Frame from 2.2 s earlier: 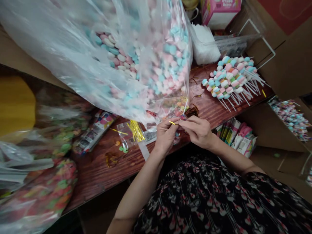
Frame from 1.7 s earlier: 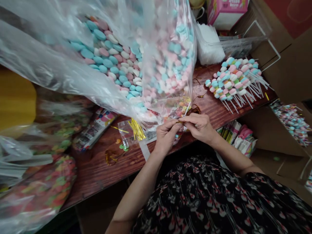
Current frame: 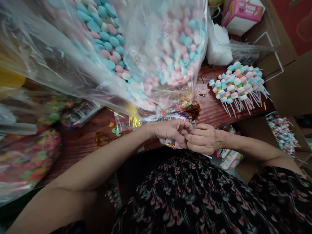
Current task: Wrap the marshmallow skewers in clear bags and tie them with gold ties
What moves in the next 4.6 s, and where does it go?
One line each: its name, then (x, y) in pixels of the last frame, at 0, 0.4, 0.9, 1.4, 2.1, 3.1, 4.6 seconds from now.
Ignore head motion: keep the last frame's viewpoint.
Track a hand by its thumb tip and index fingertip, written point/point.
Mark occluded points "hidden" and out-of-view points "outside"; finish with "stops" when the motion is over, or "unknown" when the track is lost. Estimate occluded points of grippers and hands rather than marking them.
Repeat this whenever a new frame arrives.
bagged marshmallow skewer: (173, 143) (185, 120) (190, 133) (129, 153) hidden hidden hidden
clear printed candy bag: hidden hidden hidden hidden (159, 124) (172, 117) (172, 116)
left hand: (188, 151)/(194, 142) (189, 119)/(195, 115) (183, 111)/(179, 85) (135, 163)/(140, 155) (129, 156)/(133, 153) (170, 125)/(173, 122) (169, 120)/(168, 122)
right hand: (189, 148)/(190, 146) (197, 114)/(196, 117) (180, 117)/(179, 118) (137, 153)/(140, 157) (197, 131)/(194, 132) (213, 116)/(210, 114) (223, 125)/(221, 127)

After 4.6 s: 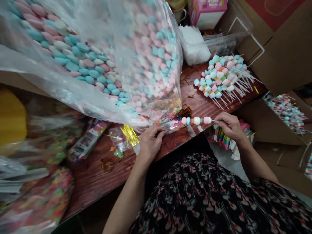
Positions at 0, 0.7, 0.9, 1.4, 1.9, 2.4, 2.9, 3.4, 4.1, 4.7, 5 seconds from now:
marshmallow skewer: (194, 121) (192, 123) (191, 124) (188, 125) (182, 129) (176, 127) (175, 128) (174, 128) (177, 135) stops
clear printed candy bag: (167, 126) (167, 127) (167, 127) (166, 127) (168, 131) (165, 129) (169, 130) (169, 130) (173, 138) (173, 135) (172, 135)
left hand: (165, 131)/(164, 132) (167, 129)/(167, 129) (167, 130)/(167, 129) (168, 131)/(168, 130) (169, 133)/(169, 131) (167, 134)/(172, 125) (172, 133)/(172, 130) (170, 131)/(171, 125) (189, 143)/(187, 137) (187, 140)/(185, 133) unknown
right hand: (216, 122)/(215, 124) (214, 125)/(213, 128) (213, 125)/(211, 128) (212, 125)/(209, 127) (207, 123)/(203, 125) (204, 123)/(197, 124) (203, 120)/(201, 122) (202, 119)/(200, 121) (197, 119)/(195, 119) (195, 117)/(196, 118) (194, 124)/(196, 126)

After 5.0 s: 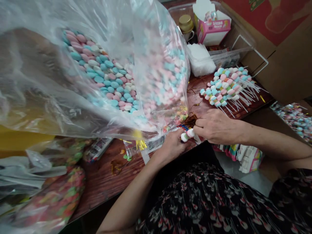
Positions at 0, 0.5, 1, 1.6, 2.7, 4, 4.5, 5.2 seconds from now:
marshmallow skewer: (182, 138) (184, 142) (178, 140) (177, 141) (176, 146) (170, 159) (166, 150) (171, 142)
clear printed candy bag: (179, 140) (178, 141) (177, 141) (177, 141) (176, 146) (170, 159) (166, 150) (171, 142)
right hand: (199, 130)/(202, 132) (191, 142)/(191, 141) (194, 119)/(196, 122) (190, 127)/(190, 131) (173, 132)/(169, 136) (183, 147)/(182, 147) (193, 103)/(193, 104) (177, 132)/(172, 134)

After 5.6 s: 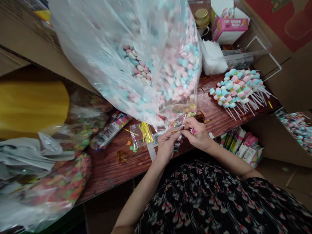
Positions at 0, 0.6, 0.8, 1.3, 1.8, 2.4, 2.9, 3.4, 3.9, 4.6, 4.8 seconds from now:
marshmallow skewer: (177, 140) (181, 140) (181, 143) (181, 165) (180, 143) (179, 111) (192, 149) (174, 149) (128, 218) hidden hidden
clear printed candy bag: (177, 140) (181, 140) (181, 143) (179, 166) (179, 143) (179, 111) (192, 149) (172, 149) (128, 218) hidden hidden
gold twist tie: (176, 131) (182, 130) (184, 133) (194, 158) hidden hidden hidden hidden hidden hidden hidden
clear printed candy bag: (174, 133) (174, 133) (174, 133) (174, 133) (174, 133) (174, 133) (174, 133) (174, 133) (174, 133) (177, 128) (175, 129)
left hand: (179, 132)/(180, 131) (184, 133)/(184, 139) (186, 137)/(185, 144) (194, 166)/(193, 166) unknown
right hand: (184, 131)/(181, 127) (186, 136)/(188, 139) (188, 139)/(192, 141) (198, 163)/(195, 163) (190, 148)/(192, 149) (188, 129)/(189, 132) (183, 134)/(184, 132) (175, 153)/(178, 157) (192, 142)/(188, 145) (237, 120)/(234, 120) (234, 113)/(232, 113)

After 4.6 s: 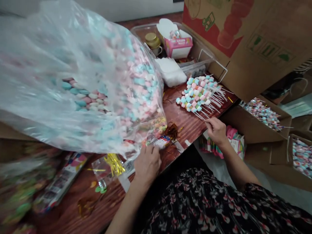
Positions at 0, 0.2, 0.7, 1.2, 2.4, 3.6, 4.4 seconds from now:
marshmallow skewer: hidden hidden (188, 107) (192, 121) (198, 126) (166, 148) (161, 153)
clear printed candy bag: (152, 148) (150, 150) (151, 151) (153, 150) (153, 150) (149, 156) (152, 159)
left hand: (154, 154)/(157, 151) (154, 152)/(156, 150) (151, 153)/(153, 151) (155, 153)/(156, 152) (149, 155)/(150, 155) (150, 157)/(150, 159) (162, 159)/(160, 153)
right hand: (206, 123)/(204, 124) (202, 118)/(202, 117) (203, 114)/(201, 116) (208, 124)/(207, 126) (212, 122)/(215, 125) (187, 141)/(182, 143) (183, 148)/(176, 150)

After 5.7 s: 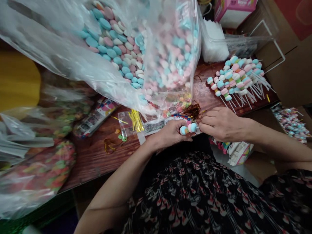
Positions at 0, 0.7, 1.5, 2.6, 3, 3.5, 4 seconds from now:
marshmallow skewer: (183, 131) (182, 123) (180, 126) (182, 132) (180, 131) (177, 130) (177, 134)
clear printed candy bag: (177, 133) (172, 123) (169, 126) (176, 133) (177, 133) (175, 131) (175, 135)
left hand: (191, 139)/(189, 133) (172, 128)/(173, 112) (175, 129)/(176, 128) (191, 142)/(187, 136) (192, 138)/(187, 135) (178, 135)/(178, 127) (186, 141)/(184, 136)
right hand: (204, 128)/(204, 129) (205, 121)/(200, 123) (206, 128)/(202, 130) (204, 128)/(201, 129) (196, 131)/(196, 132) (197, 130)/(197, 132) (194, 132)/(193, 134)

